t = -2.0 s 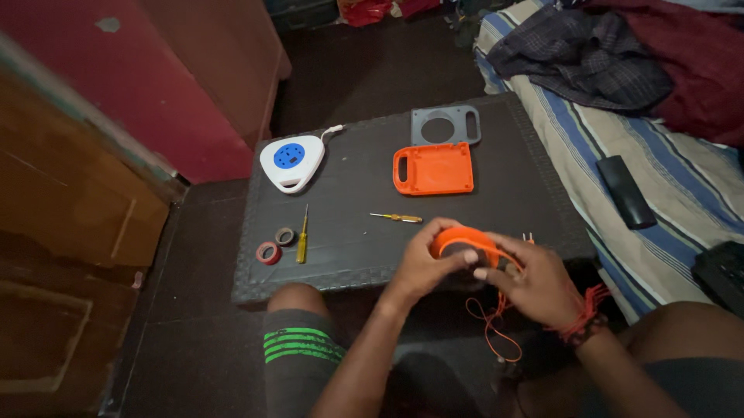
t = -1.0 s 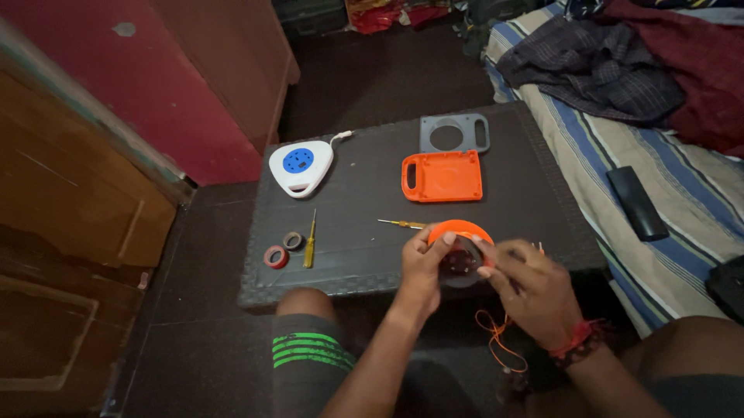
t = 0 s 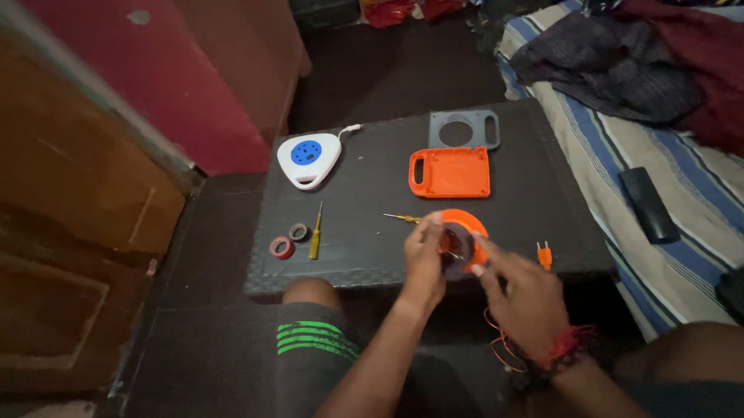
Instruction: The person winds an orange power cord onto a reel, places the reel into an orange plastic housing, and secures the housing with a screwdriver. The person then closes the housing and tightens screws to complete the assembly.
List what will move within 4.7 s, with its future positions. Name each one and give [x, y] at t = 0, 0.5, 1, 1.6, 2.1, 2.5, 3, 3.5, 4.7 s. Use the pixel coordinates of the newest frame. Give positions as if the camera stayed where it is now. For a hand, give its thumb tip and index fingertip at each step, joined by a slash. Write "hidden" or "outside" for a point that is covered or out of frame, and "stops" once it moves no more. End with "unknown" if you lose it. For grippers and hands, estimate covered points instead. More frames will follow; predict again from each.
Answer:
orange and grey cable reel: [458, 243] [470, 241] [467, 254] [452, 245] [474, 239] [476, 257] [471, 254] [467, 248] [464, 252]
orange power cord with plug: [500, 337] [502, 340] [498, 327] [549, 299] [496, 317] [496, 321] [495, 324] [479, 349] [480, 321]
left hand: [434, 215]/[448, 212] [439, 226]/[457, 225] [477, 250]/[467, 244] [413, 228]/[455, 233] [453, 226]/[462, 215] [463, 233]/[471, 237] [478, 239]/[472, 227] [444, 227]/[453, 228] [472, 235]/[467, 225]
right hand: [476, 270]/[476, 230] [467, 267]/[484, 229] [485, 277]/[470, 238] [455, 291]/[467, 237] [490, 255]/[495, 215] [495, 260]/[483, 229] [485, 262]/[483, 239] [468, 273]/[479, 234] [480, 263]/[484, 241]

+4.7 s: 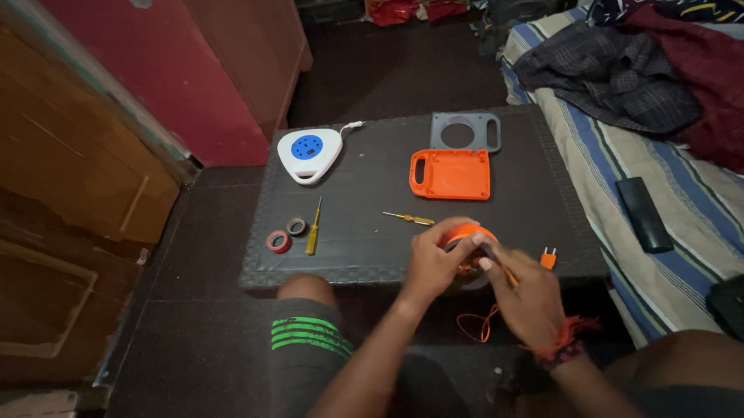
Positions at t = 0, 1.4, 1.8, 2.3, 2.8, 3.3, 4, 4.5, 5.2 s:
orange power cord with plug: [482, 322] [481, 347] [489, 335] [479, 338] [498, 334] [486, 339] [483, 333] [494, 317] [505, 345]
left hand: [480, 236]/[474, 226] [456, 226]/[468, 230] [488, 248]/[480, 240] [462, 226]/[471, 229] [456, 224]/[468, 222] [491, 261]/[484, 244] [471, 232]/[479, 228] [471, 226]/[470, 223] [479, 241]/[472, 221]
right hand: [485, 264]/[490, 243] [482, 271]/[495, 229] [485, 267]/[485, 251] [486, 268]/[490, 227] [489, 260]/[493, 230] [493, 273]/[482, 240] [491, 267]/[492, 241] [486, 266]/[489, 233] [492, 263]/[491, 232]

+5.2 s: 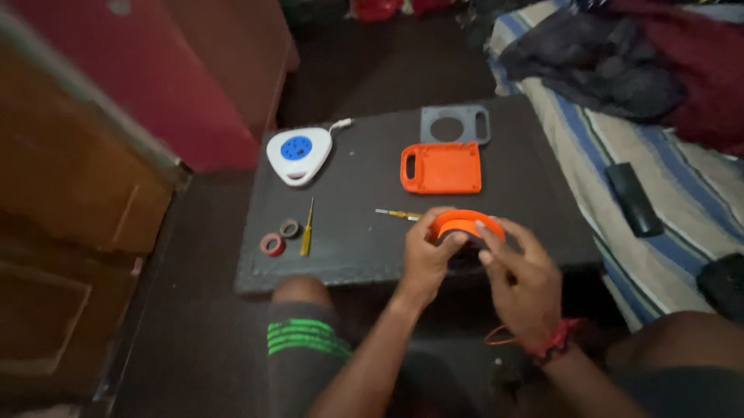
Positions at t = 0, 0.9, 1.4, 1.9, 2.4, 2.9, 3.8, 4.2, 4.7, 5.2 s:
orange and grey cable reel: [467, 236] [456, 237] [392, 208] [299, 208] [328, 206] [451, 257] [467, 228] [459, 238] [462, 244] [460, 235]
orange power cord with plug: [498, 336] [496, 347] [521, 243] [519, 206] [512, 243] [456, 340] [461, 326] [463, 328] [466, 327] [459, 337]
left hand: [468, 233]/[462, 214] [428, 224]/[443, 206] [371, 194]/[377, 186] [262, 209]/[273, 193] [304, 195]/[311, 186] [455, 247]/[462, 233] [443, 220]/[450, 205] [461, 226]/[456, 221] [471, 238]/[462, 217] [437, 219]/[450, 218]
right hand: [482, 255]/[480, 224] [468, 265]/[469, 225] [535, 250]/[523, 243] [670, 217]/[678, 235] [631, 235]/[647, 230] [480, 256]/[471, 220] [480, 252]/[487, 218] [478, 247]/[475, 224] [480, 251]/[469, 226] [466, 259]/[473, 221]

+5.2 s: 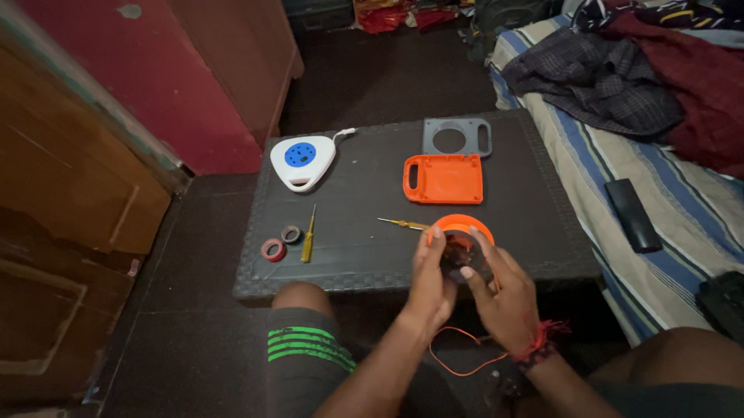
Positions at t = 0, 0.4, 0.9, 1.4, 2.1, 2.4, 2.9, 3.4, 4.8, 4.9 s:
orange and grey cable reel: [460, 245] [462, 250] [460, 245] [451, 245] [473, 257] [465, 248] [466, 253] [468, 246] [458, 250] [456, 249]
orange power cord with plug: [459, 347] [466, 343] [454, 343] [464, 338] [473, 332] [476, 329] [475, 331] [479, 320] [483, 334] [484, 339]
left hand: [438, 228]/[450, 227] [473, 246]/[465, 231] [438, 233]/[452, 221] [429, 235]/[442, 222] [491, 263]/[478, 241] [467, 241]/[463, 230] [459, 241]/[461, 233] [474, 251]/[465, 223] [434, 219]/[452, 232] [426, 219]/[448, 233]
right hand: [466, 269]/[473, 230] [477, 265]/[468, 235] [470, 270]/[472, 235] [472, 270]/[473, 240] [493, 267]/[470, 245] [487, 261]/[483, 238] [484, 261]/[478, 229] [486, 262]/[487, 228] [473, 267]/[472, 240] [469, 270]/[469, 242]

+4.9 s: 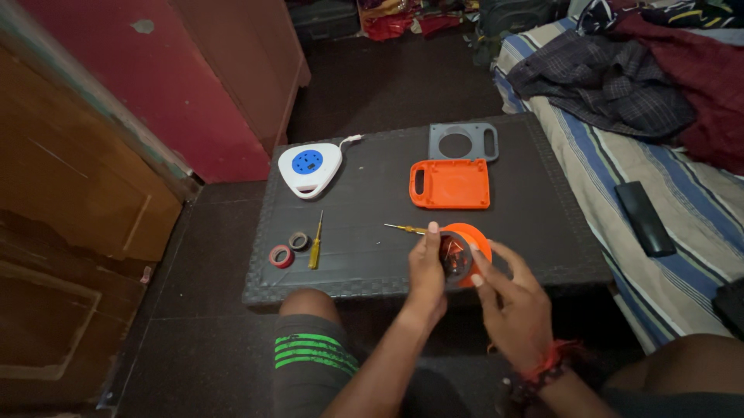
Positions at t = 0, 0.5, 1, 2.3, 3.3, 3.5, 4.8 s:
orange and grey cable reel: [460, 254] [468, 243] [461, 249] [452, 248] [477, 252] [479, 250] [465, 245]
left hand: [431, 224]/[453, 238] [447, 231]/[454, 228] [454, 230]/[459, 230] [423, 228]/[442, 236] [442, 247]/[460, 242] [454, 249]/[466, 242] [430, 232]/[448, 220]
right hand: [474, 276]/[473, 247] [488, 262]/[491, 236] [484, 263]/[484, 241] [457, 284]/[473, 237] [490, 264]/[496, 237] [498, 258]/[501, 234] [481, 269]/[485, 234]

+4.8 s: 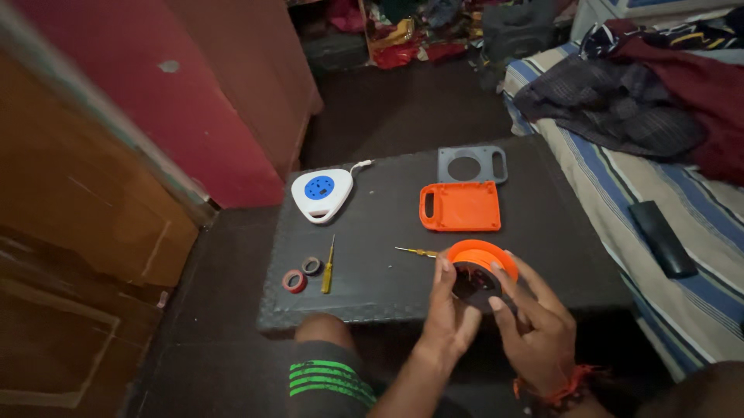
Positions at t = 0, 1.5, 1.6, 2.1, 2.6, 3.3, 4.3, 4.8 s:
orange and grey cable reel: [478, 274] [484, 282] [490, 281] [483, 277] [491, 284] [480, 274] [487, 299] [476, 276]
orange power cord with plug: [516, 387] [513, 386] [505, 375] [511, 356] [519, 385] [525, 313] [537, 372] [510, 373]
left hand: [442, 261]/[460, 249] [468, 268]/[475, 262] [477, 270]/[486, 264] [473, 261]/[479, 262] [504, 285]/[495, 269] [459, 265]/[469, 262] [494, 277]/[496, 278] [452, 262]/[468, 261]
right hand: [495, 299]/[498, 264] [496, 292]/[499, 268] [503, 289]/[501, 268] [500, 291]/[499, 262] [517, 285]/[511, 264] [493, 297]/[501, 258] [507, 295]/[497, 279] [492, 294]/[499, 269]

